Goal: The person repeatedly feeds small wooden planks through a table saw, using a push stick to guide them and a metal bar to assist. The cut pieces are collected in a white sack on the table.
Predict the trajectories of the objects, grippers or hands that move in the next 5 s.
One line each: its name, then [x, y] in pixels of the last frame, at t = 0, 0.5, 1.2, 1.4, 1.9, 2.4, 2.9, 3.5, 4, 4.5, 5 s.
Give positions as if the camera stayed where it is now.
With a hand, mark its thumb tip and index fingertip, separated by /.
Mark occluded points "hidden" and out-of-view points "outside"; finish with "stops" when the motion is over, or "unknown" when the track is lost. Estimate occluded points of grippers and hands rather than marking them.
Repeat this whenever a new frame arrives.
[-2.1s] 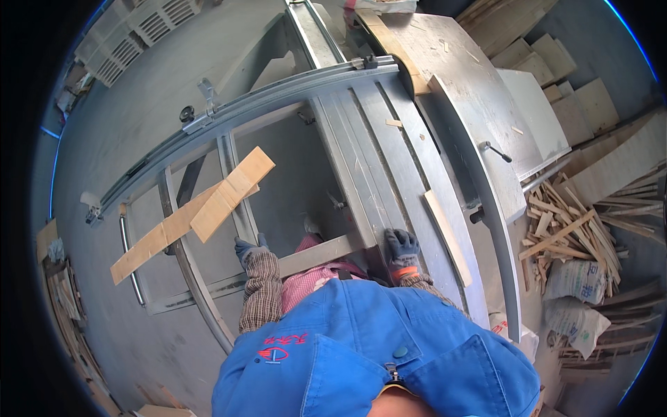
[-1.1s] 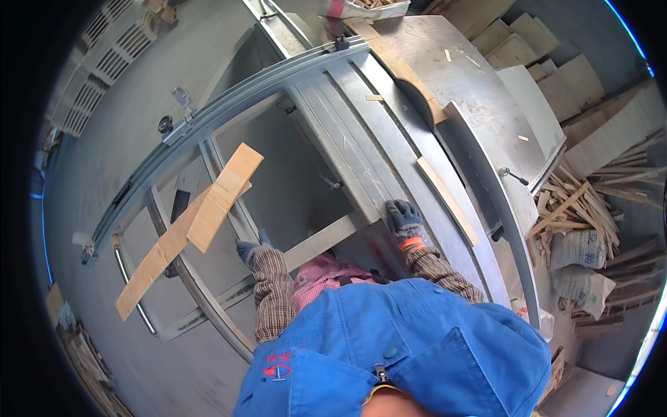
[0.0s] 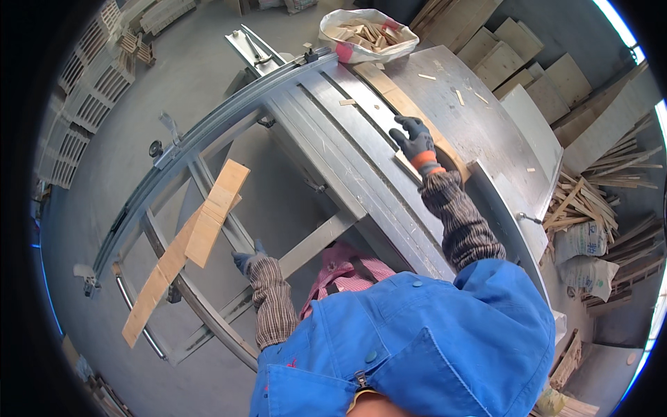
small stack of cut wood pieces: [380, 82] [378, 76] [397, 92] [399, 93] [412, 102] [417, 24] [434, 49] hidden hidden hidden hidden
group of square cut wood pieces: [445, 149] [445, 149] [445, 149] [445, 149] [445, 149] [445, 149] [445, 149] [445, 149] [445, 149] [476, 119] [446, 118]
metal sliding saw table with frame: [331, 152] [330, 177] stops
left hand: [258, 242]/[232, 254] [258, 261]/[234, 270] [260, 265]/[236, 274] [260, 269]/[236, 276] [260, 264]/[236, 274] [260, 265]/[235, 275] [257, 266]/[236, 278] [254, 263]/[232, 274] [255, 263]/[233, 275] [257, 269]/[237, 283] [264, 264]/[241, 277]
right hand: [390, 132]/[395, 120] [374, 96]/[387, 84] [396, 113]/[403, 92] [399, 116]/[407, 93] [415, 135]/[422, 107] [405, 41]/[429, 20] [434, 68]/[439, 57] [512, 185]/[511, 183] [496, 232]/[490, 228] [482, 204]/[478, 200] [469, 160]/[465, 133]

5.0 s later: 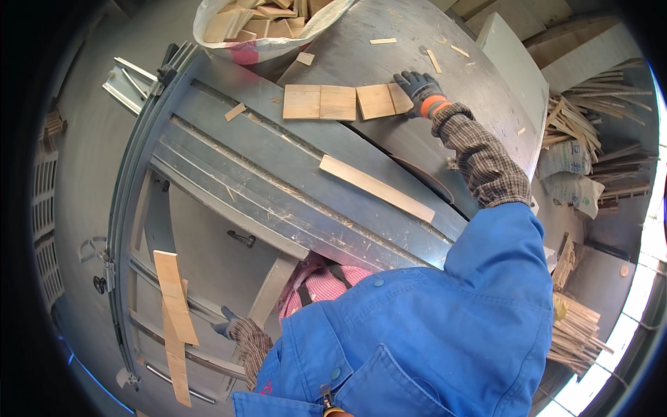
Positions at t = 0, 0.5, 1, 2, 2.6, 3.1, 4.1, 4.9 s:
short wooden plank: [174, 298] [174, 298] [174, 298] [174, 298] [174, 298] [174, 298] [176, 294] [174, 275]
group of square cut wood pieces: [349, 102] [326, 103] [304, 103] outside hidden hidden hidden hidden
metal sliding saw table with frame: [248, 196] [248, 196] [248, 196] [248, 196] [257, 156] [247, 167] [252, 206] [255, 202]
left hand: [222, 306]/[212, 325] [226, 308]/[214, 326] [229, 308]/[214, 325] [229, 307]/[215, 324] [231, 294]/[215, 303] [225, 278]/[208, 283] [203, 304]/[178, 316] [193, 314]/[167, 301]
right hand: [410, 113]/[398, 77] [381, 118]/[366, 74] [344, 122]/[330, 72] [283, 12]/outside [373, 237]/[373, 218] [414, 270]/[415, 261] [404, 215]/[417, 194] [410, 221]/[420, 205]

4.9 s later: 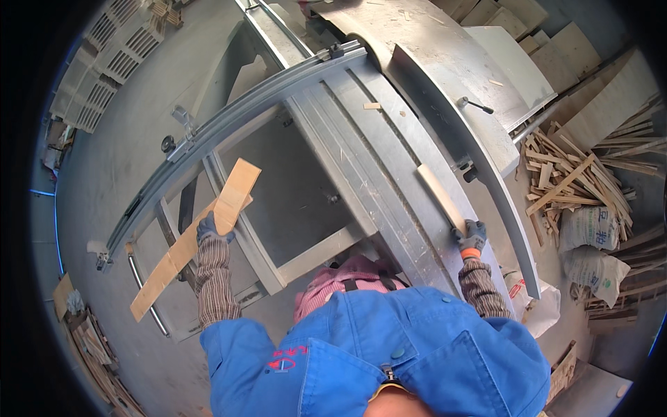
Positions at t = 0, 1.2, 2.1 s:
narrow wooden push stick: [443, 199] [456, 165] [425, 108]
short wooden plank: [236, 195] [284, 141] [371, 83]
left hand: [231, 236]/[211, 214] [269, 185]/[255, 156] [362, 105]/[356, 89]
right hand: [454, 231]/[465, 220] [447, 203]/[454, 195] [436, 142]/[435, 133]

